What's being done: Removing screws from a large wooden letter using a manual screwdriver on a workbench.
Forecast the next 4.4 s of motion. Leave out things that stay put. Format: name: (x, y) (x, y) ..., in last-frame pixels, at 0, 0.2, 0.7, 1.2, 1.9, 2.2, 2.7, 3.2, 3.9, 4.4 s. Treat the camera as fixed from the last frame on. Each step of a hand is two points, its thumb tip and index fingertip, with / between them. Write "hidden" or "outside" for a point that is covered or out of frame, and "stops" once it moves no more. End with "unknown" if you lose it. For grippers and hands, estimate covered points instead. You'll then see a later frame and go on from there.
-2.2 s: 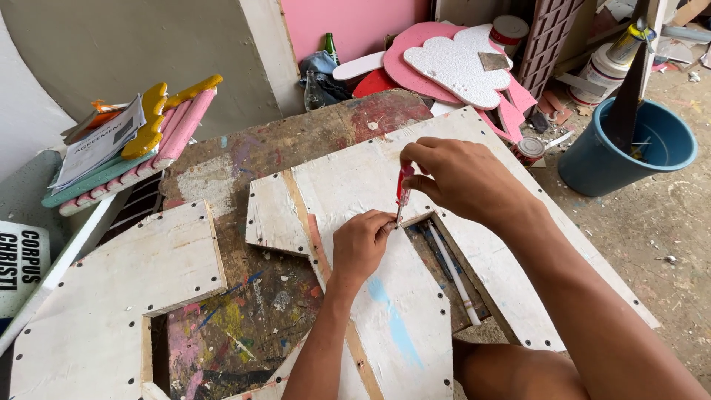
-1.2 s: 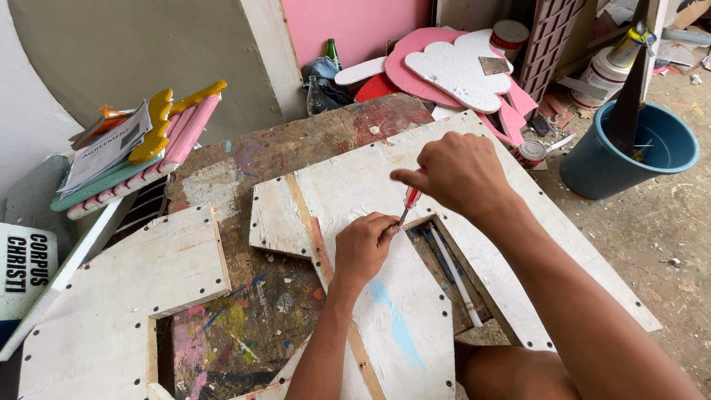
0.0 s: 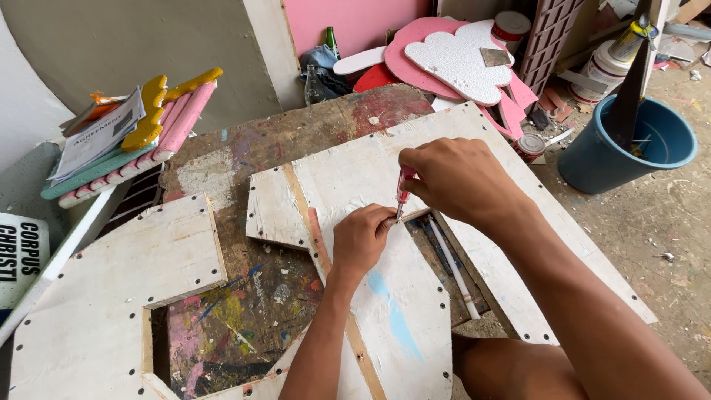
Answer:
right hand: (406, 186)/(408, 173) (391, 175)/(422, 185) (414, 189)/(415, 181) (400, 173)/(429, 188) (422, 186)/(410, 174) (401, 188)/(401, 173) (399, 174)/(419, 168) (402, 165)/(434, 165) (398, 175)/(421, 170) (405, 186)/(427, 181)

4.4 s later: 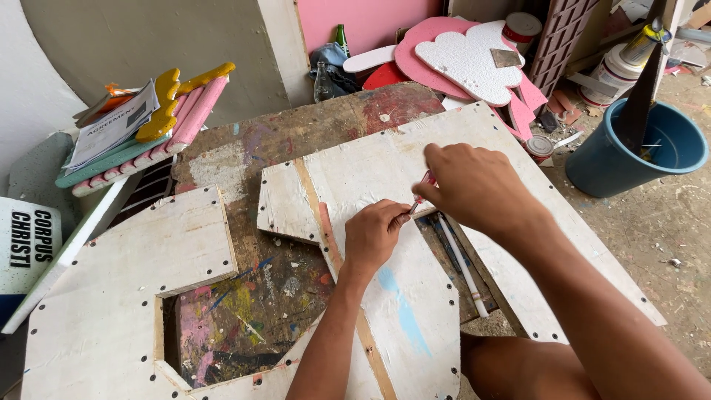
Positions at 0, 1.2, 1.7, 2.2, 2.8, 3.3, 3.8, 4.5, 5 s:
red-handled screwdriver: (424, 186) (421, 187) (417, 183) (424, 191) (431, 167) (405, 176) (414, 183) (409, 178) (423, 170)
left hand: (406, 212)/(412, 208) (400, 213)/(408, 210) (407, 214)/(410, 208) (410, 216)/(414, 196) (435, 169)/(430, 155) (414, 141)/(404, 171) (431, 155)/(430, 177) (413, 139)/(410, 183) (419, 145)/(422, 176)
right hand: (418, 182)/(440, 177) (422, 184)/(437, 170) (413, 188)/(434, 169) (430, 161)/(454, 186) (438, 116)/(465, 169) (416, 108)/(446, 147) (436, 100)/(461, 145) (454, 96)/(473, 139) (465, 91)/(476, 136)

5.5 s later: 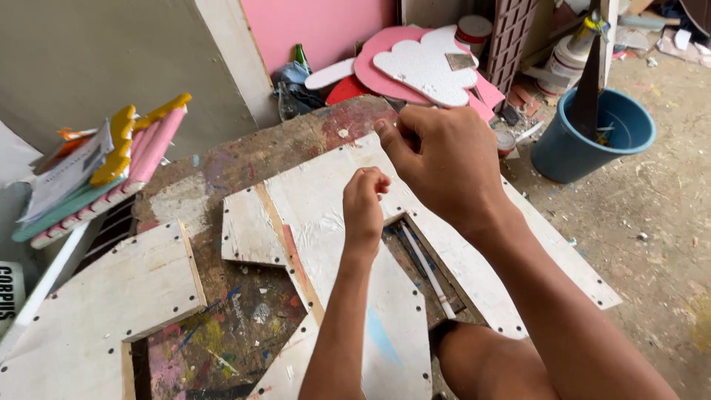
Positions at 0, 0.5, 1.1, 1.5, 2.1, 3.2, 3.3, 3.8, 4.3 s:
red-handled screwdriver: (378, 191) (366, 191) (366, 205) (370, 206) (368, 195) (365, 191) (365, 191) (361, 188) (370, 198)
left hand: (376, 177)/(387, 189) (352, 171)/(365, 191) (364, 176)/(362, 208) (369, 180)/(370, 212) (358, 166)/(366, 200) (348, 164)/(366, 192) (348, 166)/(366, 191) (382, 167)/(379, 181) (371, 169)/(367, 196)
right hand: (382, 121)/(409, 156) (380, 125)/(400, 161) (380, 121)/(397, 160) (389, 120)/(397, 155) (387, 124)/(397, 154) (388, 123)/(396, 154) (388, 123)/(396, 154) (389, 125)/(406, 156) (391, 128)/(430, 158)

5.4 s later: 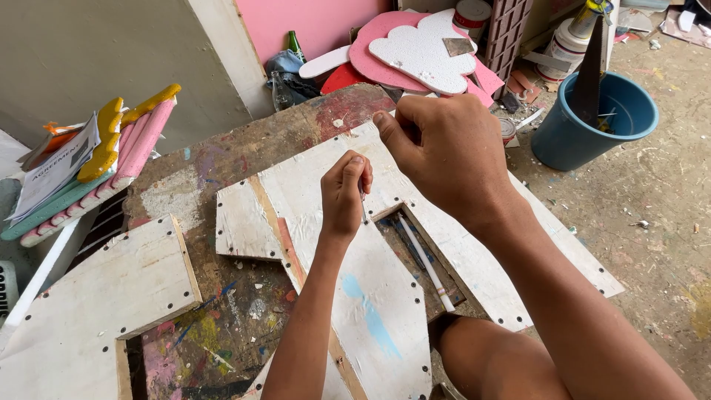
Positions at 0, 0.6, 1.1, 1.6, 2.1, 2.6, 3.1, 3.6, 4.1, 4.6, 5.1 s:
left hand: (359, 159)/(365, 185) (359, 160)/(365, 186) (377, 167)/(381, 177) (373, 158)/(384, 172) (371, 165)/(363, 188) (379, 161)/(365, 183) (339, 146)/(381, 193) (358, 171)/(380, 211) (358, 186)/(376, 190) (372, 198)/(381, 187) (366, 194)/(379, 187)
right hand: (385, 114)/(426, 146) (385, 114)/(426, 146) (390, 113)/(431, 147) (389, 116)/(427, 148) (385, 119)/(422, 150) (378, 133)/(413, 160) (372, 175)/(370, 158) (373, 193)/(357, 182) (373, 169)/(385, 164) (367, 189)/(389, 182) (380, 174)/(390, 179)

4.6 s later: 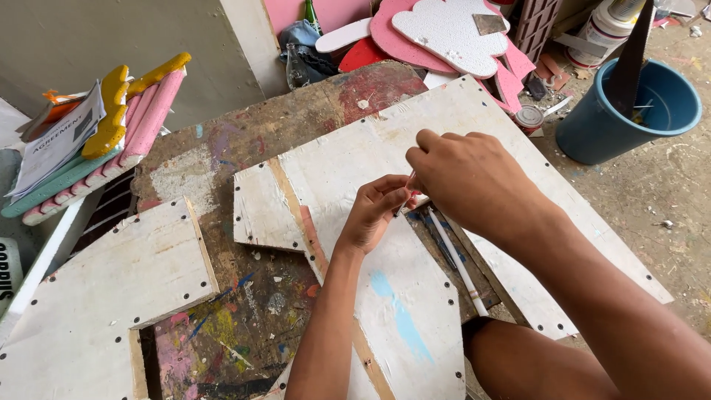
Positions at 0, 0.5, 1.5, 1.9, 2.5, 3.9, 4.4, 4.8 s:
red-handled screwdriver: (409, 187) (404, 195) (406, 202) (409, 182) (431, 174) (399, 178) (400, 174) (402, 170)
left hand: (405, 191)/(414, 177) (400, 185)/(412, 178) (398, 182)/(424, 196) (393, 173)/(418, 197) (435, 211)/(428, 166) (415, 194)/(391, 198) (415, 175)/(408, 188) (417, 177)/(411, 188)
right hand: (406, 181)/(430, 174) (421, 166)/(431, 171) (392, 168)/(434, 188) (396, 181)/(423, 171) (432, 152)/(470, 181) (434, 170)/(423, 174) (410, 161)/(423, 171) (413, 160)/(435, 173)

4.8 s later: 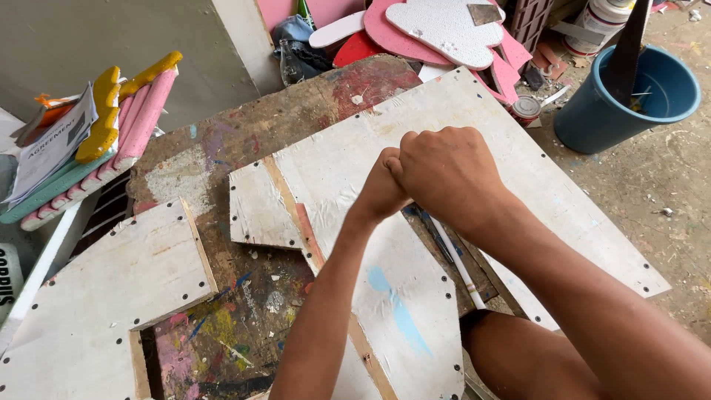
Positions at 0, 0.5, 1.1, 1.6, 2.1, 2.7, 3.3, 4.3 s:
red-handled screwdriver: (396, 166) (397, 161) (396, 159) (400, 166) (425, 131) (423, 134) (414, 148) (420, 154)
left hand: (412, 173)/(406, 184) (406, 176)/(400, 179) (419, 171)/(403, 176) (425, 192)/(421, 184) (400, 175)/(400, 164) (409, 186)/(403, 165) (403, 187)/(410, 167) (421, 189)/(419, 180)
right hand: (406, 155)/(429, 167) (392, 158)/(425, 181) (383, 154)/(423, 180) (404, 177)/(393, 163) (438, 107)/(420, 111) (438, 116)/(416, 113) (415, 145)/(412, 126) (401, 136)/(432, 166)

